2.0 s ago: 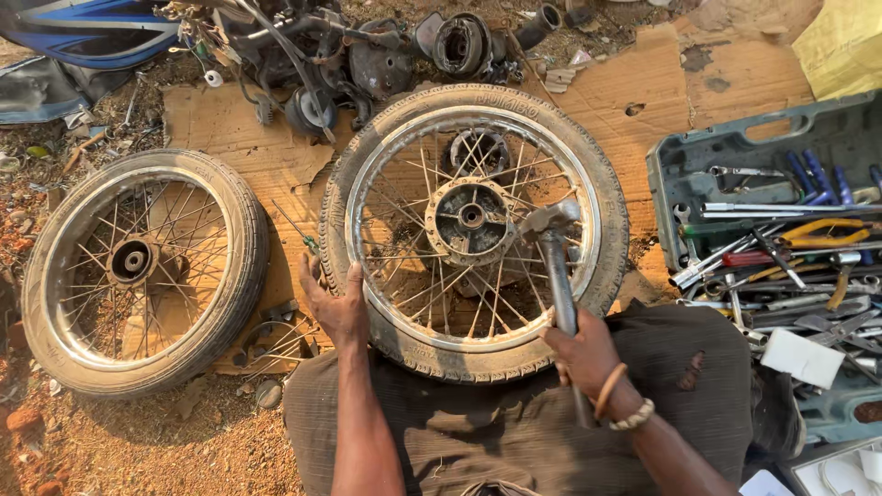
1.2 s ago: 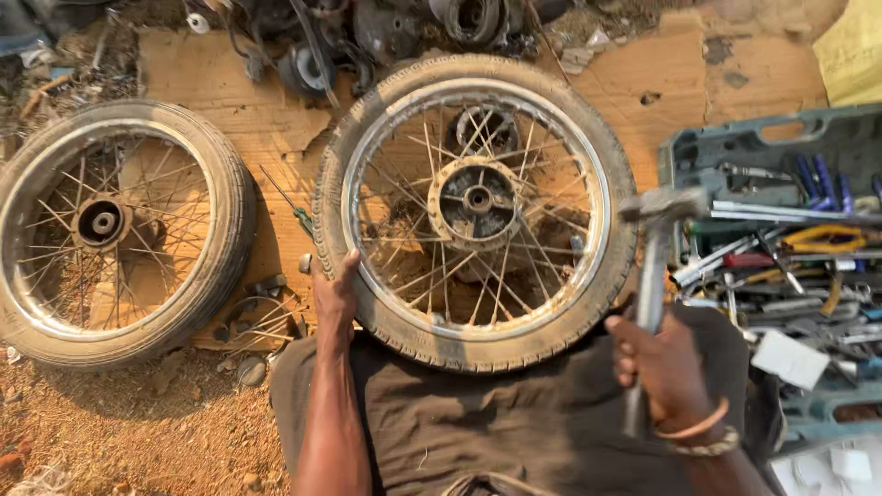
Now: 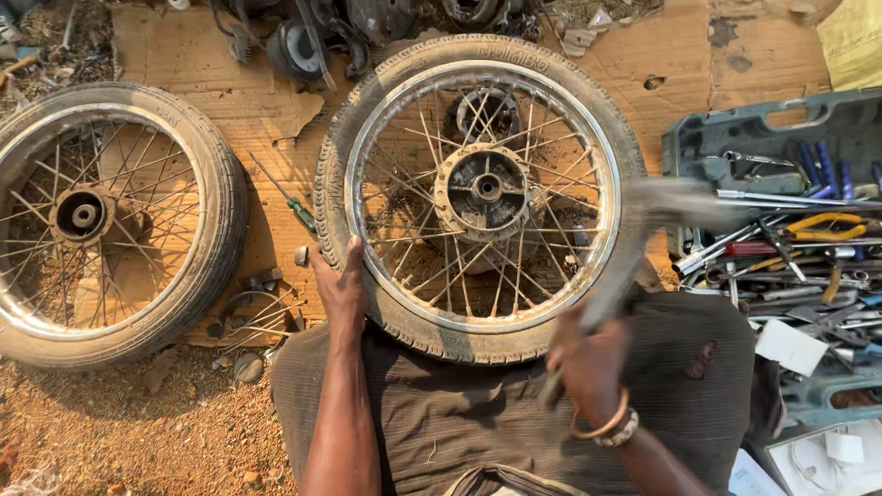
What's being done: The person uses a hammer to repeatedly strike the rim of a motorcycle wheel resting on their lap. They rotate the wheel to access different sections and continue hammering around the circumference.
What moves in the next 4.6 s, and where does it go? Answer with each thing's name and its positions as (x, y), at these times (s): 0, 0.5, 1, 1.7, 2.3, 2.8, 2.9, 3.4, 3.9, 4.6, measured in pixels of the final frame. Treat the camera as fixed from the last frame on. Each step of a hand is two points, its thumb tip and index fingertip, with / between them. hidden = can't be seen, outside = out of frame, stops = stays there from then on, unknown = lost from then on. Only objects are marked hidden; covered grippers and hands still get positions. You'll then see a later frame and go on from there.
steel hammer: (623, 262) (784, 316) (809, 354) (860, 333) (872, 325) (817, 243) (841, 341) (660, 258) (641, 278) (621, 288)
left hand: (362, 246)/(321, 247) (365, 243)/(307, 253) (359, 243)/(307, 255) (364, 249)/(314, 258) (364, 241)/(308, 249) (359, 246)/(308, 247) (354, 247)/(306, 253) (362, 249)/(305, 254) (386, 249)/(347, 235) (540, 265)/(498, 273)
right hand: (569, 301)/(571, 308) (775, 259)/(799, 256) (773, 309)/(803, 306) (827, 284)/(849, 284) (818, 282)/(844, 286) (717, 300)/(740, 301) (807, 297)/(836, 301) (616, 302)/(633, 303) (601, 313)/(614, 314) (584, 312)/(596, 309)

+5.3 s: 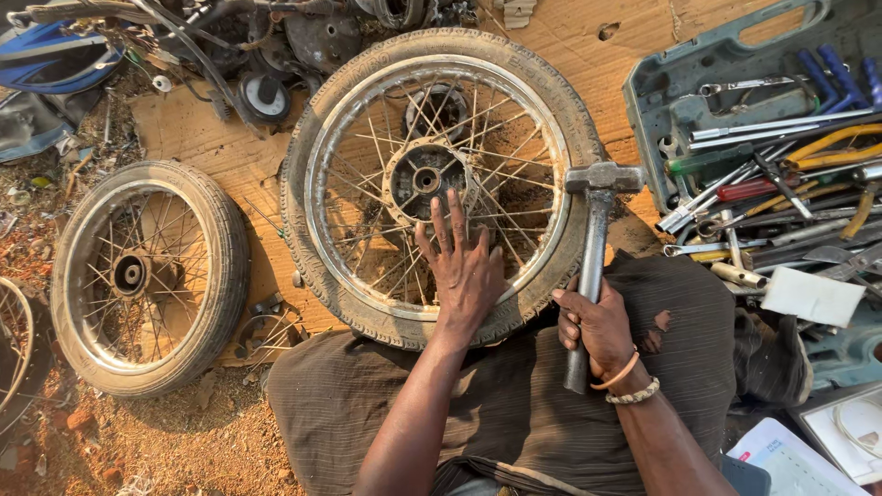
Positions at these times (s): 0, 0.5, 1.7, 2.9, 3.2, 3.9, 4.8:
steel hammer: (591, 259) (590, 263) (598, 250) (544, 228) (810, 231) (768, 192) (531, 248)
spoked motorcycle wheel with wide silver hub: (434, 185) (434, 185) (434, 185) (463, 177) (464, 179) (460, 180) (456, 180)
left hand: (494, 248)/(483, 238) (481, 239)/(483, 245) (496, 213)/(483, 226) (349, 250)/(319, 255) (351, 254)/(325, 254) (349, 260)/(321, 263) (345, 262)/(317, 269)
right hand: (556, 294)/(571, 290) (555, 296)/(569, 292) (565, 285)/(575, 280) (517, 268)/(537, 275) (763, 205)/(786, 200) (658, 182)/(689, 195) (509, 298)/(525, 292)

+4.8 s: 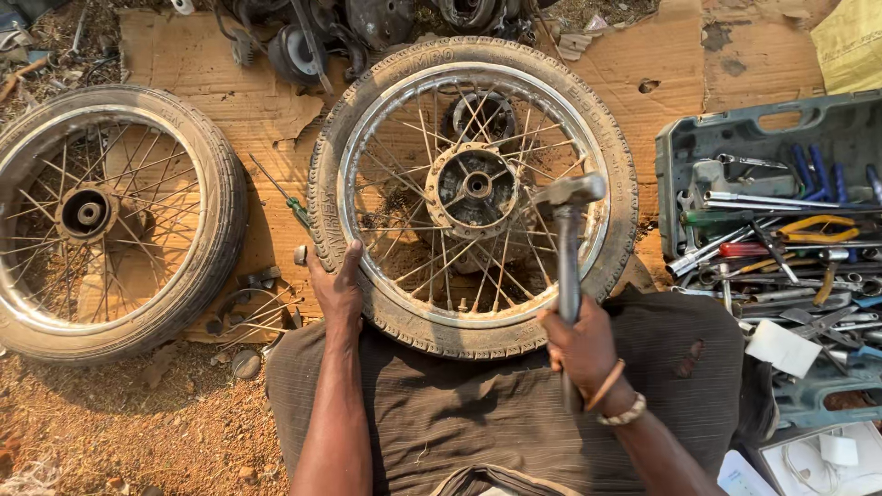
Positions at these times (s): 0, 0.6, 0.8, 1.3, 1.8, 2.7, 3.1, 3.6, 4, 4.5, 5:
steel hammer: (568, 269) (638, 269) (569, 255) (607, 253) (588, 253) (557, 254) (673, 210) outside (590, 250) (558, 256) (864, 212)
left hand: (363, 249)/(315, 251) (365, 245)/(314, 257) (365, 254)/(307, 271) (359, 247)/(334, 252) (368, 244)/(318, 251) (354, 249)/(323, 255) (353, 246)/(328, 252) (349, 235)/(312, 244) (359, 244)/(318, 242) (357, 245)/(314, 247) (360, 242)/(305, 246)
right hand: (540, 312)/(553, 308) (597, 253)/(610, 255) (543, 314)/(553, 312) (556, 277)/(578, 265) (870, 191)/outside (539, 285)/(549, 283) (576, 260)/(592, 272) (866, 256)/outside (546, 289)/(560, 287) (538, 287)/(549, 287) (836, 184)/(843, 191)

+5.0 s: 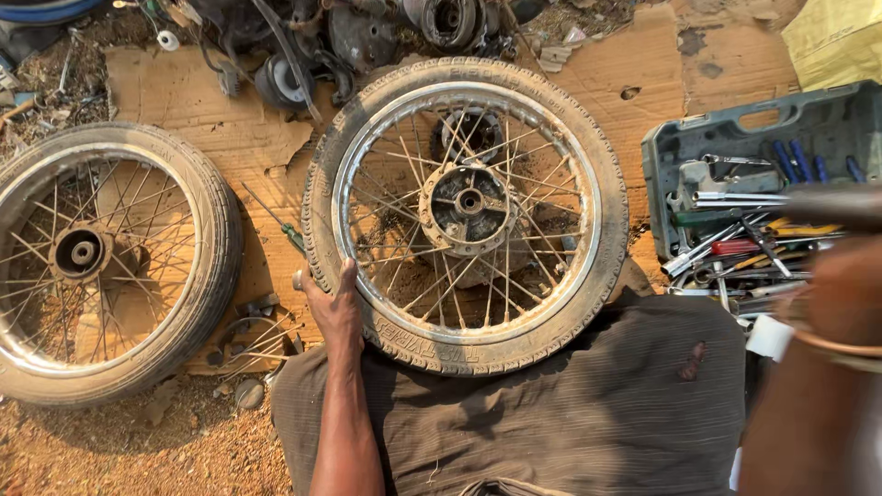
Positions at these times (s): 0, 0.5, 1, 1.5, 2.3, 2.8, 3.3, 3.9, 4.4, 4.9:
steel hammer: (848, 207) (709, 242) (565, 330) (554, 330) (553, 328) (860, 323) (619, 251) (569, 238) (571, 285) (744, 277)
left hand: (358, 263)/(302, 269) (357, 271)/(316, 276) (353, 267)/(311, 271) (348, 269)/(306, 269) (345, 268)/(298, 274) (351, 267)/(312, 272) (353, 267)/(315, 270) (353, 265)/(318, 266) (362, 269)/(332, 275) (361, 262)/(324, 265)
right hand: (818, 182)/(826, 187) (643, 305)/(660, 307) (538, 371)/(553, 372) (531, 369)/(543, 368) (533, 368)/(542, 369) (783, 288)/(780, 311) (588, 315)/(602, 316) (544, 296)/(556, 294) (538, 326)/(550, 328) (609, 265)/(692, 227)

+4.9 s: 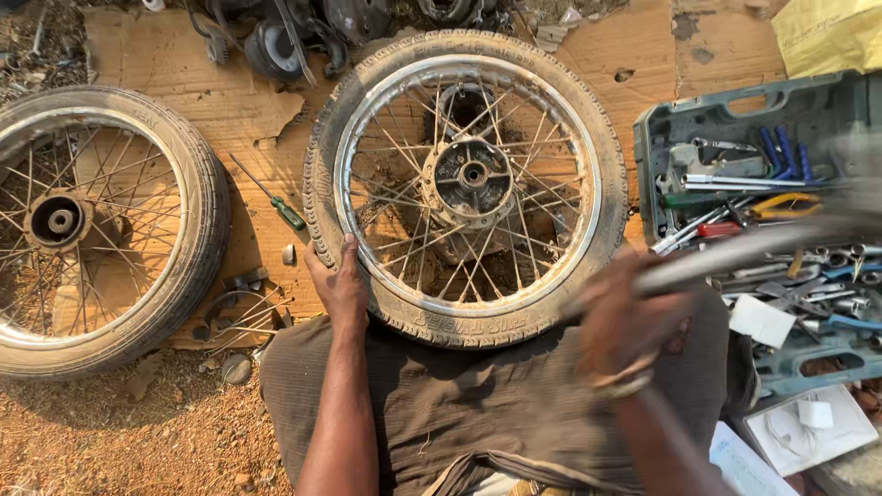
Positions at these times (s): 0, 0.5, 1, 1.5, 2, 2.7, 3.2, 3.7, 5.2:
steel hammer: (737, 251) (804, 269) (800, 238) (547, 250) (579, 250) (790, 254) (783, 209) (802, 296) (550, 298)
spoked motorcycle wheel with wide silver hub: (469, 182) (462, 182) (461, 179) (458, 181) (468, 181) (470, 187) (465, 185) (462, 184) (442, 193)
left hand: (352, 239)/(314, 243) (347, 240)/(298, 256) (341, 245)/(289, 266) (347, 250)/(294, 259) (344, 235)/(310, 241) (348, 236)/(308, 237) (345, 245)/(305, 254) (346, 242)/(302, 251) (388, 331)/(372, 308)
right hand: (606, 240)/(688, 203) (787, 220)/(805, 218) (709, 286)/(726, 290) (515, 297)/(526, 288) (539, 292)/(556, 292) (668, 204)/(681, 206) (651, 243)/(672, 253) (773, 241)/(790, 243) (526, 333)/(539, 331)

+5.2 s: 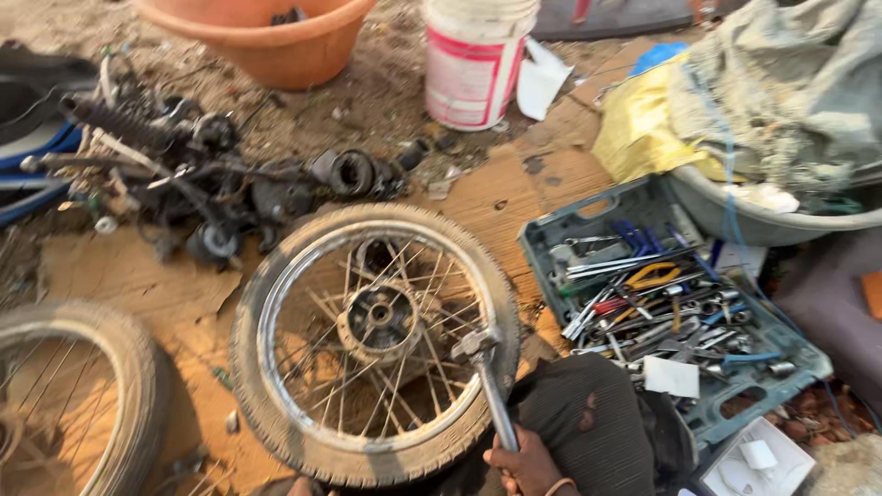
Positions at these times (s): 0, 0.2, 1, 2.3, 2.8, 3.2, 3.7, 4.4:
steel hammer: (496, 406) (491, 408) (481, 417) (500, 402) (503, 349) (625, 321) (652, 363) (630, 314)
spoked motorcycle wheel with wide silver hub: (376, 331) hidden hidden (395, 322) (401, 326) (400, 328) (392, 325) (396, 320)
right hand: (483, 449)/(496, 444) (475, 445)/(487, 439) (471, 460)/(483, 457) (491, 434)/(502, 447) (490, 397)/(502, 400) (569, 329)/(580, 337) (616, 322)/(629, 340) (584, 299)/(595, 301)

